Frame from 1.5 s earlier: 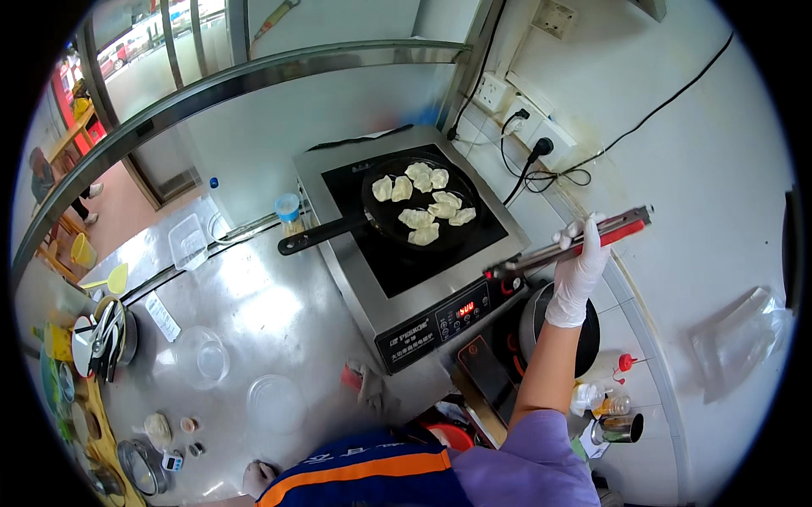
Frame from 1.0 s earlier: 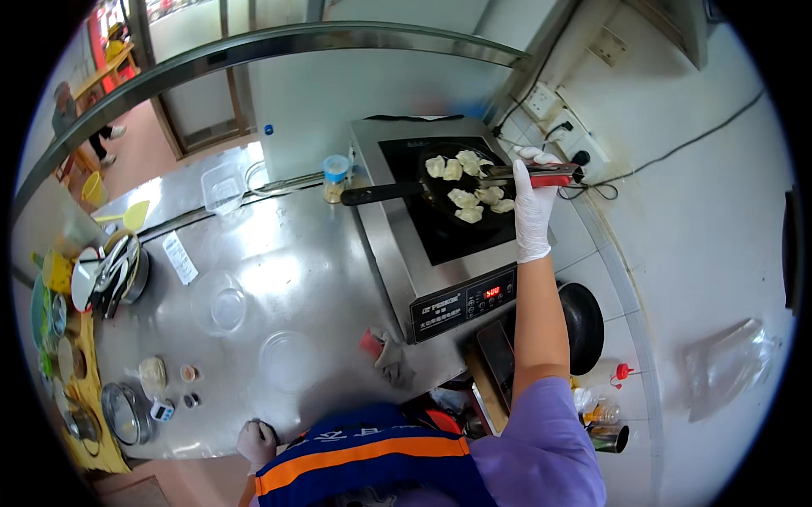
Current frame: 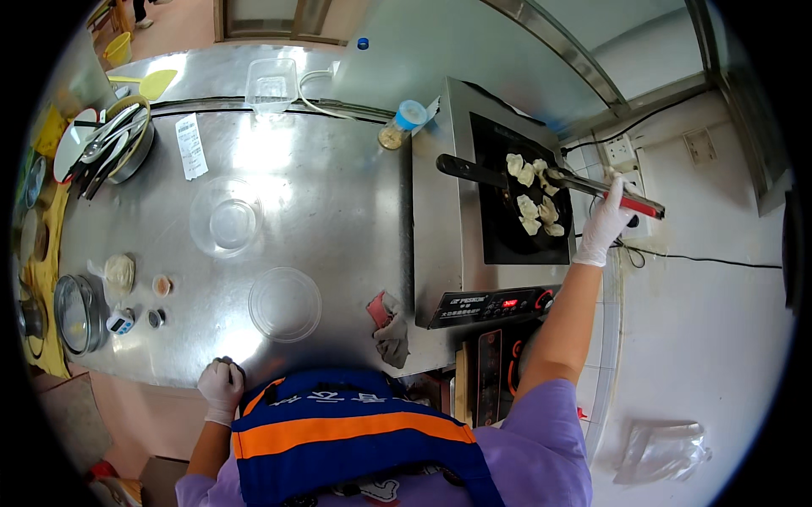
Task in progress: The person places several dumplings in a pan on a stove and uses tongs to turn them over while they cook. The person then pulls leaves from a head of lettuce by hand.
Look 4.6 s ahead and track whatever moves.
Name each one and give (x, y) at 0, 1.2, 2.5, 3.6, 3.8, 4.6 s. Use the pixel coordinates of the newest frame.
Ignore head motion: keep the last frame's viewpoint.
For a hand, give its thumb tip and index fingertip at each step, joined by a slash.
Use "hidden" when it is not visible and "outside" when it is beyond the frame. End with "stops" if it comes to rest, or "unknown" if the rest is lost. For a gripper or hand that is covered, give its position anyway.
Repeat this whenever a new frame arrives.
metal tongs with red grips: (604, 191) (523, 315) (622, 263) (602, 233) (601, 240) (608, 246)
right hand: (611, 177)/(620, 182) (545, 292)/(548, 299) (631, 261)/(644, 265) (642, 239)/(634, 239) (638, 241)/(632, 241) (609, 244)/(626, 236)

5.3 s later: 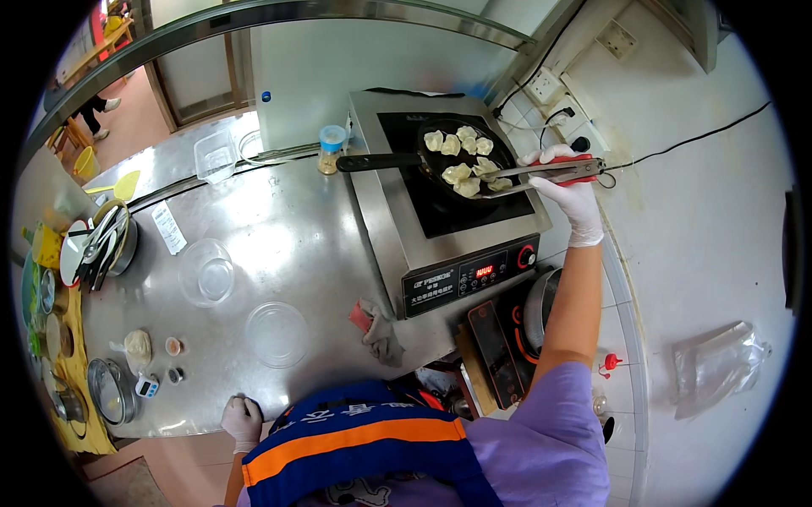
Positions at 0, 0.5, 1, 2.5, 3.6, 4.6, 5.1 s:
metal tongs with red grips: (539, 175) (547, 164) (600, 201) (632, 200) (514, 167) (558, 197) (543, 155)
dumpling: (434, 141) (434, 141) (434, 141) (445, 181) (471, 186) stops
dumpling: (450, 144) (450, 144) (450, 144) (442, 167) (471, 167) stops
dumpling: (467, 188) (467, 188) (467, 188) (491, 169) (491, 158) stops
left hand: (246, 401)/(245, 400) (246, 401)/(244, 400) (239, 386)/(233, 397) (532, 233)/(526, 237) (280, 328)/(292, 325) (314, 348)/(325, 348) (249, 389)/(254, 389)
right hand: (533, 181)/(546, 162) (583, 147)/(577, 155) (638, 206)/(633, 202) (656, 203)/(660, 203) (497, 161)/(518, 155) (585, 183)/(584, 192) (547, 146)/(561, 145)

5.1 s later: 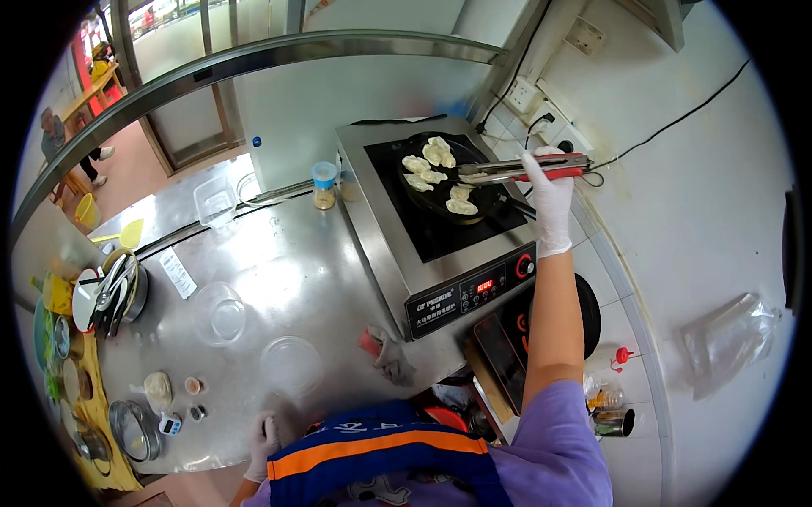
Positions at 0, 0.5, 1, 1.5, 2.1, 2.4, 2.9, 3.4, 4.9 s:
metal tongs with red grips: (523, 169) (495, 152) (506, 148) (478, 167) (492, 162) (496, 155) (459, 142) (485, 137) (489, 152)
left hand: (270, 421)/(275, 420) (263, 442)/(262, 442) stops
right hand: (525, 159)/(539, 156) (515, 123)/(518, 134) (533, 126)/(534, 132) (475, 162)/(489, 150) (527, 141)/(522, 153) (515, 131)/(515, 140) (447, 137)/(465, 129) (500, 115)/(502, 125) (506, 130)/(509, 141)

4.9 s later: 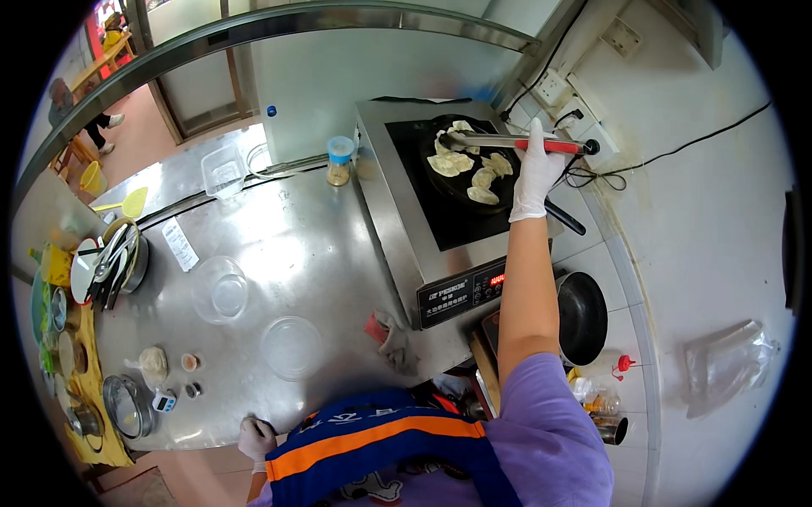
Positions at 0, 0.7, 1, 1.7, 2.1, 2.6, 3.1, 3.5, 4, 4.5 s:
metal tongs with red grips: (520, 143) (522, 119) (514, 135) (535, 134) (522, 127) (533, 132) (523, 125) (530, 119) (576, 175) (551, 180)
right hand: (539, 123)/(541, 135) (540, 99)/(541, 101) (535, 117)/(535, 121) (561, 117)/(564, 127) (542, 110)/(545, 117) (535, 122)/(545, 125) (546, 105)/(555, 116) (535, 112)/(548, 111) (596, 159)/(599, 160) (573, 157)/(576, 162)

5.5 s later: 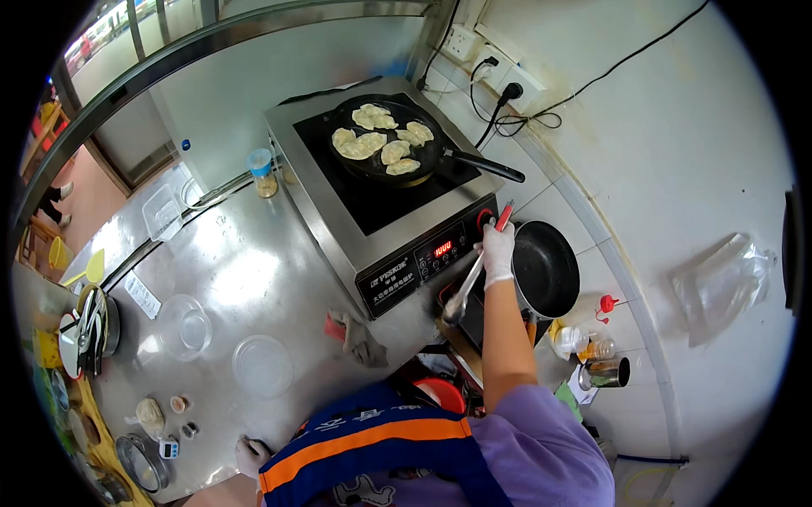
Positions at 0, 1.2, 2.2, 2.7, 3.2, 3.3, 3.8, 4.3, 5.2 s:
metal tongs with red grips: (480, 262) (488, 144) (485, 127) (477, 122) (487, 127) (496, 122) (475, 109) (469, 117) (595, 173)
dumpling: (420, 131) (420, 131) (409, 129) (408, 126) (419, 130) (422, 130) (422, 130) (417, 129) (505, 115)
left hand: (248, 439)/(244, 435) (254, 440)/(252, 440) (255, 440)/(251, 440) (254, 441)/(251, 441) (254, 441)/(252, 443) (254, 442)/(252, 443) (254, 441)/(251, 441) (254, 442)/(252, 442) (351, 359)/(355, 348)
right hand: (490, 223)/(496, 222) (526, 120)/(523, 132) (495, 116)/(516, 111) (493, 105)/(500, 108) (528, 111)/(522, 121) (534, 104)/(532, 112) (475, 94)/(491, 90) (467, 106)/(484, 96) (629, 185)/(639, 184)

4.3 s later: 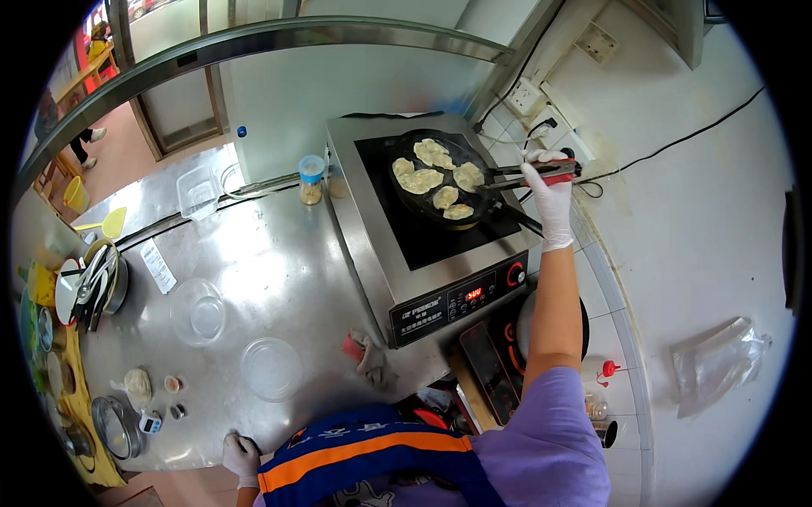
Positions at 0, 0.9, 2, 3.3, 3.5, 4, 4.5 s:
metal tongs with red grips: (527, 176) (630, 252) (620, 280) (555, 205) (562, 202) (563, 217) (535, 204)
black frying pan: (438, 177) (438, 177) (449, 193) (455, 179) stops
dumpling: (472, 175) (562, 183) (532, 202) hidden hidden hidden hidden
left hand: (240, 438)/(238, 438) (374, 383)/(379, 373) (466, 306)/(457, 304) (440, 294)/(438, 283) (438, 292)/(433, 280) (440, 295)/(437, 284) (450, 292)/(446, 280)
right hand: (527, 166)/(544, 159) (657, 267)/(665, 267) (624, 284)/(644, 285) (601, 196)/(590, 201) (601, 191)/(594, 198) (594, 197)/(593, 207) (587, 187)/(577, 200)

